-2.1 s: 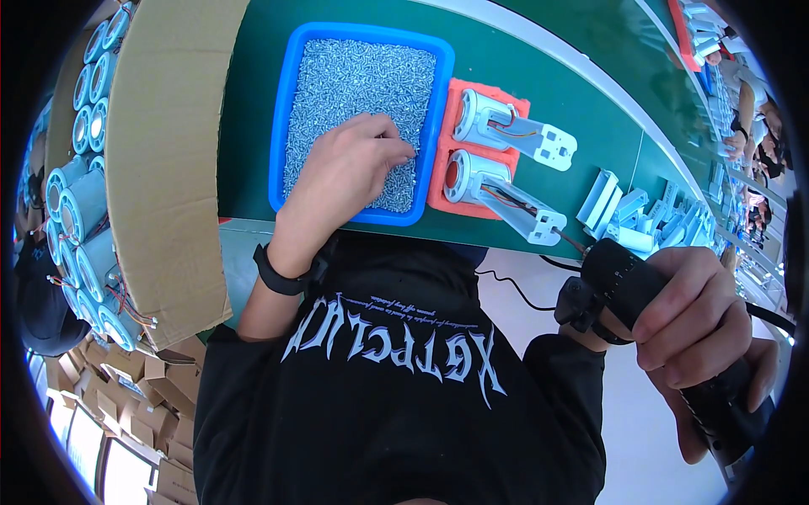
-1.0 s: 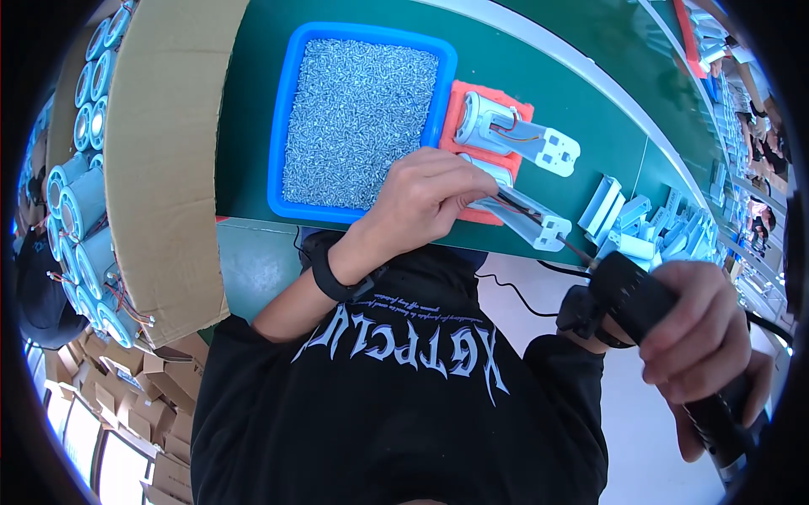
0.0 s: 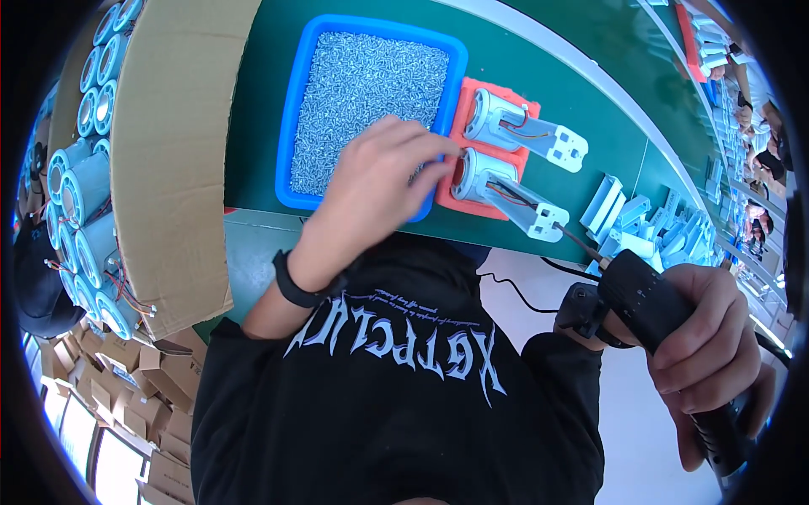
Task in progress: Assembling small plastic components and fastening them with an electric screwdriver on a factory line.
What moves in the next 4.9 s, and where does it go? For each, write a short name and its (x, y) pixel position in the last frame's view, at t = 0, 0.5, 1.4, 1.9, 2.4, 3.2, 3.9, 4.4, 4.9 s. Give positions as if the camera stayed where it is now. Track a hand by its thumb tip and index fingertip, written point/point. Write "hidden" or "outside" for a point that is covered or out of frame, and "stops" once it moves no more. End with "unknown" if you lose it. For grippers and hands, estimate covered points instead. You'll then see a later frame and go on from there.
black electric screwdriver: (676, 347) (680, 331) (686, 302) (706, 323) (694, 340) (700, 347) (659, 359) (662, 356) (735, 381)
light blue plastic housing with bracket: (502, 189) (502, 189) (513, 191) (511, 196) (509, 194) (509, 196) (503, 194) (510, 205) (505, 202)
left hand: (438, 169)/(447, 158) (418, 168)/(414, 161) (473, 186)/(483, 171) (484, 211)/(494, 206) (491, 211)/(501, 204) (490, 211)/(500, 205) (417, 168)/(417, 163) (478, 187)/(481, 186) (482, 162)/(495, 158)
right hand: (680, 447)/(739, 422) (681, 428)/(751, 403) (694, 433)/(752, 357) (730, 406)/(765, 355) (705, 438)/(754, 395) (713, 440)/(757, 400) (663, 449)/(735, 426) (660, 460)/(717, 425) unknown

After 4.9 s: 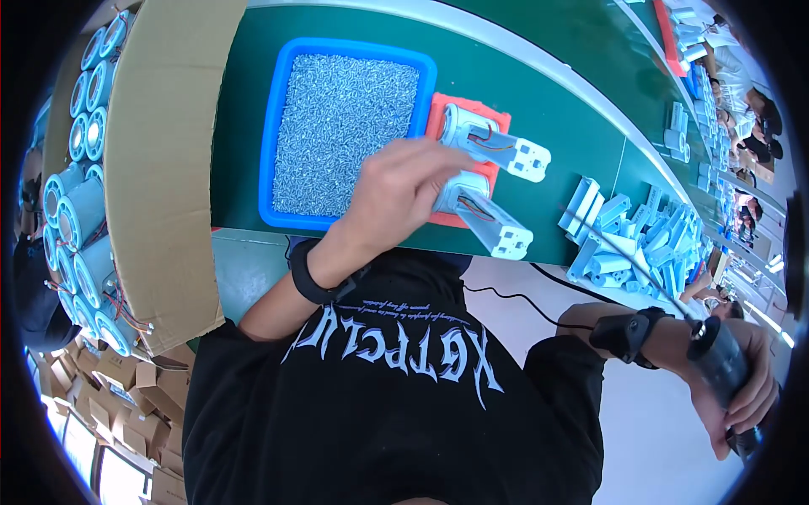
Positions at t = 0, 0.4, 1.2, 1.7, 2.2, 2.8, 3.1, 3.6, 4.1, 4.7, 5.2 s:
black electric screwdriver: (726, 372) (726, 341) (714, 284) (694, 282) (683, 285) (683, 253) (692, 260) (711, 263) (691, 277) (684, 264) (684, 248)
left hand: (453, 175)/(465, 171) (483, 157)/(499, 150) (485, 161)/(498, 153) (400, 133)/(410, 118) (389, 136)/(392, 134) (456, 132)/(461, 125) (461, 140)/(474, 138) (469, 158)/(484, 151) (391, 157)/(396, 152) (387, 131)/(390, 127) (439, 122)/(447, 109)
right hand: (723, 455)/(742, 434) (736, 438)/(754, 400) (740, 385)/(778, 319) (712, 428)/(773, 340) (680, 439)/(766, 343) (700, 409)/(773, 296) (723, 402)/(772, 317) (752, 361)/(786, 294) (699, 422)/(766, 342) (693, 425)/(775, 314) (704, 407)/(780, 290)

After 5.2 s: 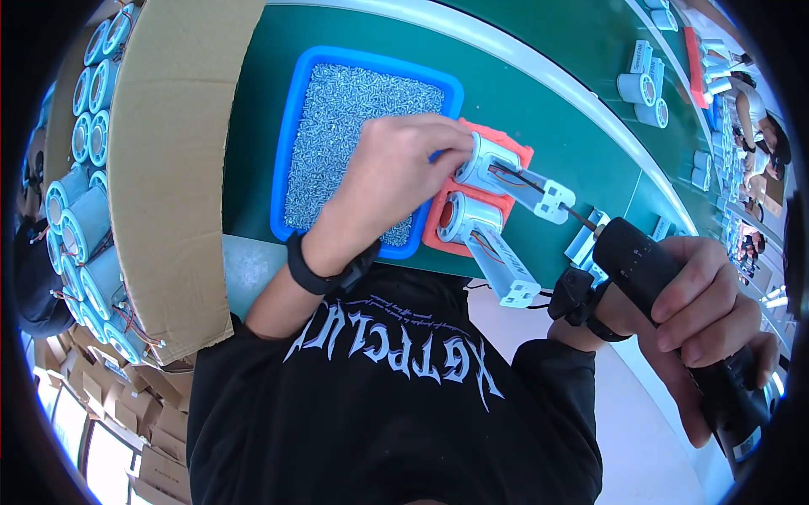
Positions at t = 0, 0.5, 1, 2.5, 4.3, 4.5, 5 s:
black electric screwdriver: (679, 322) (688, 338) (684, 358) (687, 355) (718, 397) (633, 215) (535, 193)
light blue plastic housing with bracket: (508, 174) (521, 188) (528, 200) (521, 197) (510, 192) (513, 185) hidden
left hand: (461, 150)/(470, 137) (478, 167)/(484, 159) (489, 187)/(503, 183) (488, 197)/(498, 191) (486, 208)/(499, 170) (472, 244)/(503, 216) unknown
right hand: (670, 457)/(750, 389) (677, 457)/(751, 383) (674, 471)/(733, 419) (689, 467)/(737, 423) unknown

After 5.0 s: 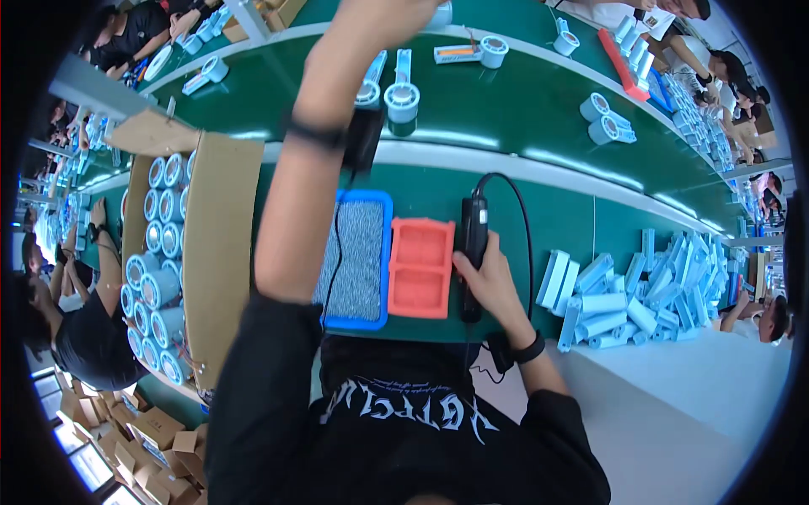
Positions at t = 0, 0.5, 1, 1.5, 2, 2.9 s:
light blue plastic housing with bracket: (434, 10) outside (446, 8) hidden hidden hidden
light blue plastic housing with bracket: (369, 88) (369, 88) (339, 80) (312, 77) (445, 268) (408, 253)
light blue plastic housing with bracket: (402, 95) (374, 94) (360, 94) (347, 65) (475, 287) (434, 289)
left hand: outside (430, 15)/(430, 6) (374, 90)/(342, 77) (360, 107)/(328, 82) (432, 340)/(447, 296) (405, 308)/(415, 282)
right hand: (453, 259)/(476, 238) (451, 266)/(479, 240) (460, 249)/(487, 228) (475, 235)/(497, 206) (454, 264)/(454, 219) (425, 253)/(427, 231)

